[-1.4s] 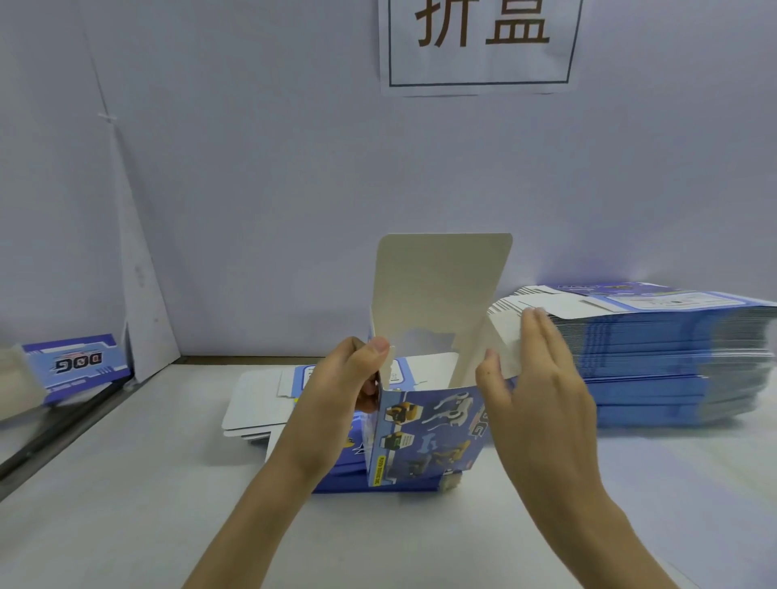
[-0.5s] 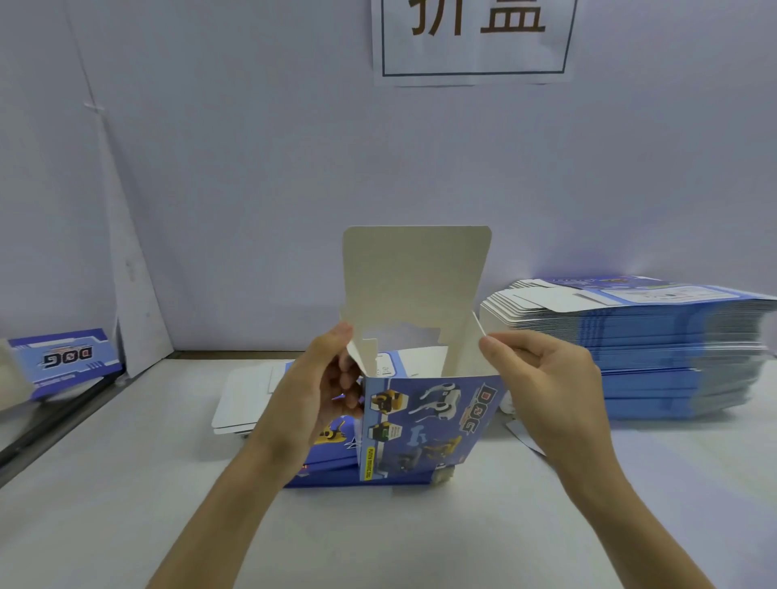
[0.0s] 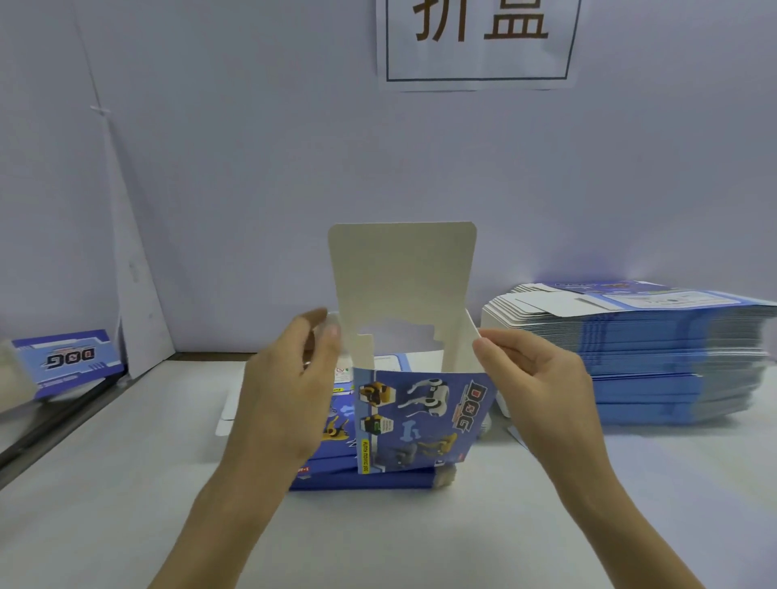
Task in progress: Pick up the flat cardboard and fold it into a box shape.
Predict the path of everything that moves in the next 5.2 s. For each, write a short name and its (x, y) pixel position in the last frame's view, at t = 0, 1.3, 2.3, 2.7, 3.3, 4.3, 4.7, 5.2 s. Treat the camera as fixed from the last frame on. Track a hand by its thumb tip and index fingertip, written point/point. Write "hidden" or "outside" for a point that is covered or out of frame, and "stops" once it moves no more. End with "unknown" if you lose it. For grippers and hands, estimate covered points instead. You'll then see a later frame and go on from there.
blue DOG toy cardboard box: (413, 370) (425, 337) (455, 391) (451, 382) (458, 385) (450, 382) (373, 379) (405, 339)
left hand: (330, 316)/(342, 325) (433, 436)/(341, 294) (443, 437)/(388, 297) (450, 483)/(364, 299) (457, 478)/(398, 306) (453, 470)/(398, 303) (422, 358)/(297, 280) (387, 352)/(385, 351)
right hand: (476, 340)/(472, 339) (503, 309)/(504, 291) (480, 363)/(477, 377) (513, 319)/(504, 324) (571, 296)/(546, 288) (576, 292)/(539, 299) (394, 444)/(410, 324) (440, 378)/(449, 312)

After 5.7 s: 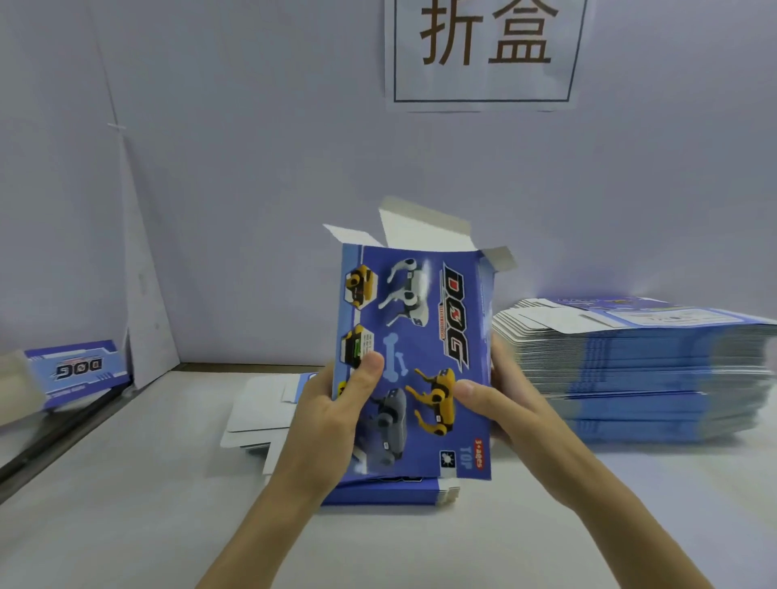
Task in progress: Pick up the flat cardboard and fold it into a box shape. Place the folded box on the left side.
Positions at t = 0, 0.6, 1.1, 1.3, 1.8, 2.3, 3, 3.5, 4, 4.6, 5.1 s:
blue DOG toy cardboard box: (415, 358) (287, 315) outside outside hidden hidden hidden hidden hidden hidden hidden
blue DOG toy cardboard box: (358, 431) (358, 431) (358, 431) (362, 422) (342, 325) (436, 328) (399, 355) (404, 387) (415, 405) (412, 391) (373, 445)
left hand: (378, 360)/(388, 364) (259, 342)/(258, 339) (299, 347)/(293, 323) (374, 463)/(361, 411) (275, 361)/(286, 353) (381, 332)/(325, 276) (347, 369)/(364, 363) (358, 359)/(368, 357) (362, 376)/(370, 372) (377, 383)/(368, 367) (318, 380)/(302, 354)
right hand: (453, 383)/(454, 324) (446, 375)/(451, 338) (436, 408)/(422, 392) (420, 450)/(412, 431) (494, 360)/(507, 314) (492, 348)/(502, 292) (444, 395)/(462, 336) (470, 391)/(464, 358) (466, 388)/(458, 379) (479, 364)/(464, 358) (439, 461)/(433, 354)

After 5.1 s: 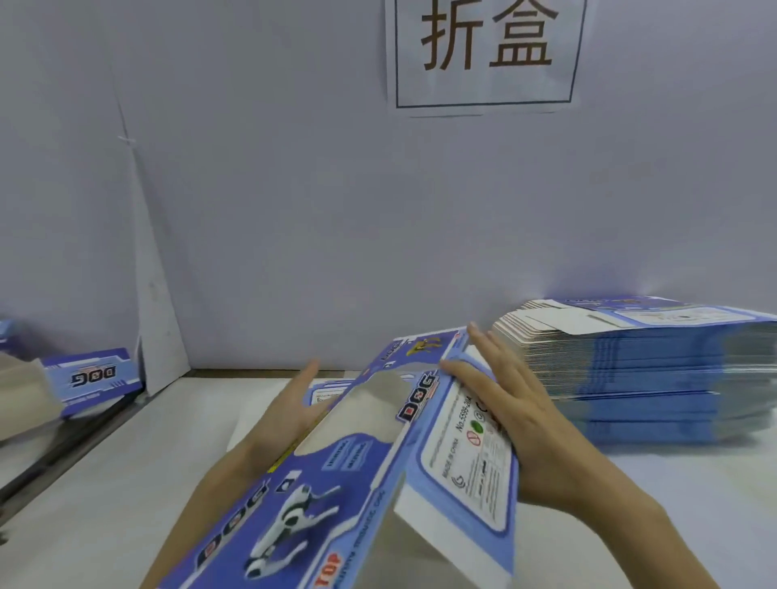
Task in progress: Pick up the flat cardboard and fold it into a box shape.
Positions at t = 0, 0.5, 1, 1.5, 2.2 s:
blue DOG toy cardboard box: (382, 449) (451, 353) (444, 347) (427, 357) (439, 405)
left hand: (327, 385)/(310, 360) (443, 402)/(393, 322) (438, 384)/(388, 315) (367, 366)/(357, 343) (414, 413)/(408, 367)
right hand: (448, 465)/(440, 358) (459, 415)/(448, 371) (454, 384)/(447, 377) (478, 380)/(469, 372) (490, 386)/(499, 288)

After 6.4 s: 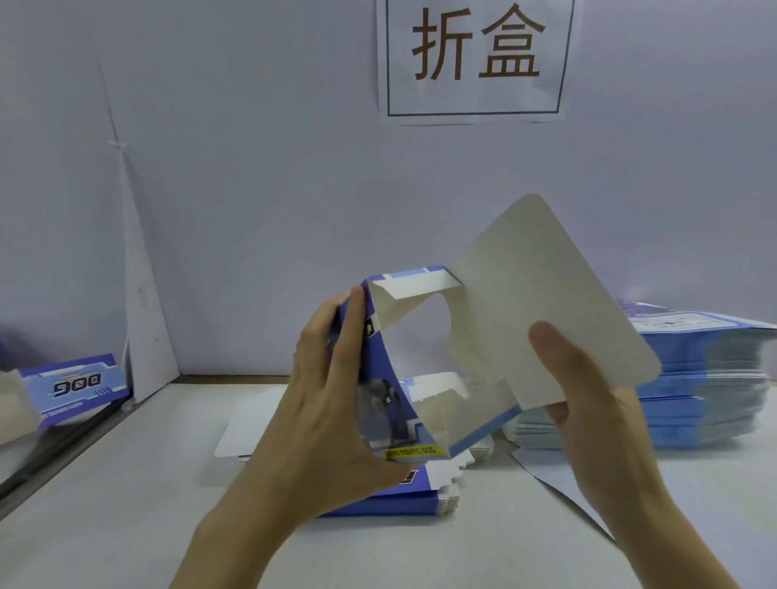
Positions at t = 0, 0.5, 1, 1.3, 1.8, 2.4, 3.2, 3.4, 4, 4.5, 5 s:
blue DOG toy cardboard box: hidden (420, 363) (426, 372) (427, 377) (411, 368) (416, 372) (408, 380) (408, 378) (416, 381) (396, 368) (392, 368)

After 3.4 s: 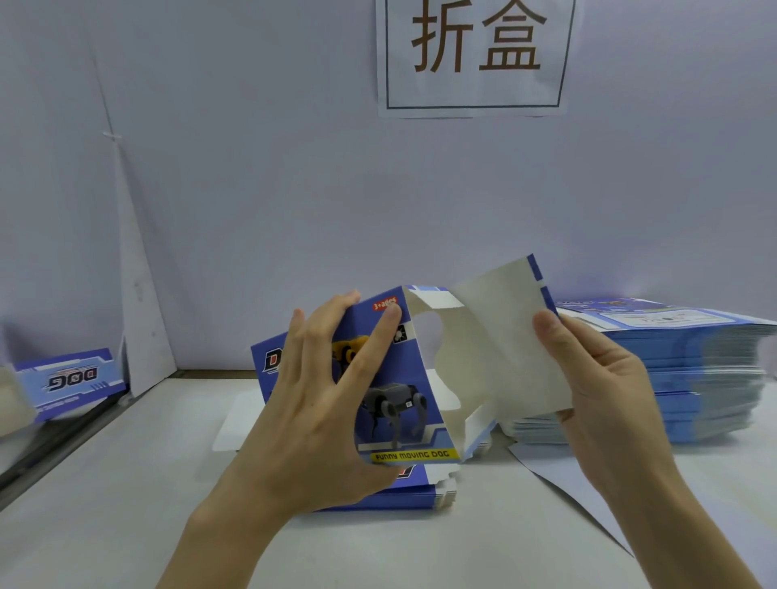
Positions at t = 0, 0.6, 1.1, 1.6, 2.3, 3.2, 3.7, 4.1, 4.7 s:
blue DOG toy cardboard box: (407, 372) (415, 375) (394, 362) (390, 361) (381, 369) (382, 379) (371, 356) (423, 325) (359, 339)
left hand: (414, 451)/(393, 302) (422, 452)/(394, 304) (425, 446)/(381, 290) (421, 440)/(373, 290) (452, 445)/(397, 295) (454, 453)/(403, 303) (444, 411)/(358, 284) (426, 383)/(345, 275) (372, 362)/(294, 263)
right hand: (547, 319)/(513, 316) (551, 320)/(530, 306) (461, 387)/(509, 284) (506, 339)/(487, 296) (465, 356)/(444, 303) (431, 391)/(420, 314) (438, 396)/(430, 316) (467, 369)/(501, 300) (494, 345)/(505, 313)

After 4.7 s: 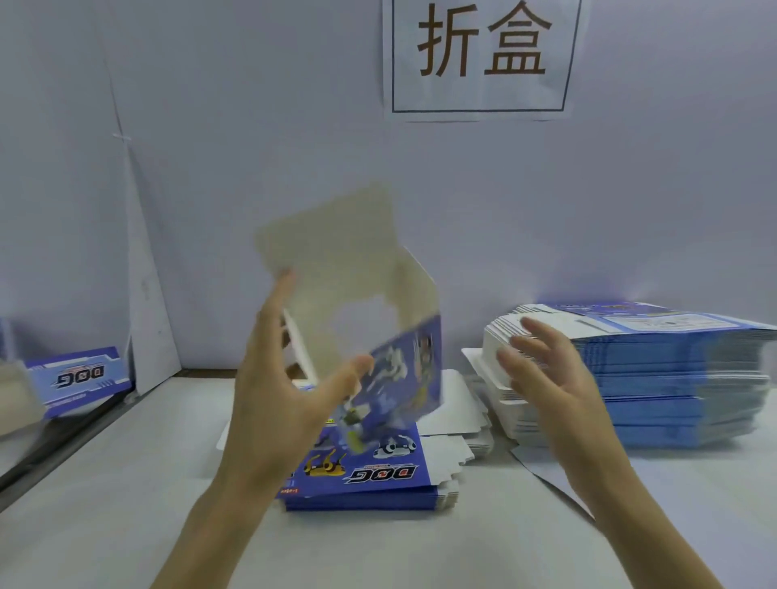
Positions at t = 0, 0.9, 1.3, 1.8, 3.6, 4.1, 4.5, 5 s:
blue DOG toy cardboard box: (364, 340) (405, 381) (405, 385) (396, 384) (449, 388) (449, 392) (446, 385) (440, 375)
left hand: (377, 363)/(301, 264) (346, 343)/(337, 354) (348, 345)/(342, 355) (316, 342)/(331, 346) (469, 479)/(395, 307) unknown
right hand: (497, 347)/(509, 316) (486, 369)/(465, 374) (470, 388)/(460, 392) (471, 378)/(458, 385) (519, 326)/(512, 324) (509, 353)/(486, 374) unknown

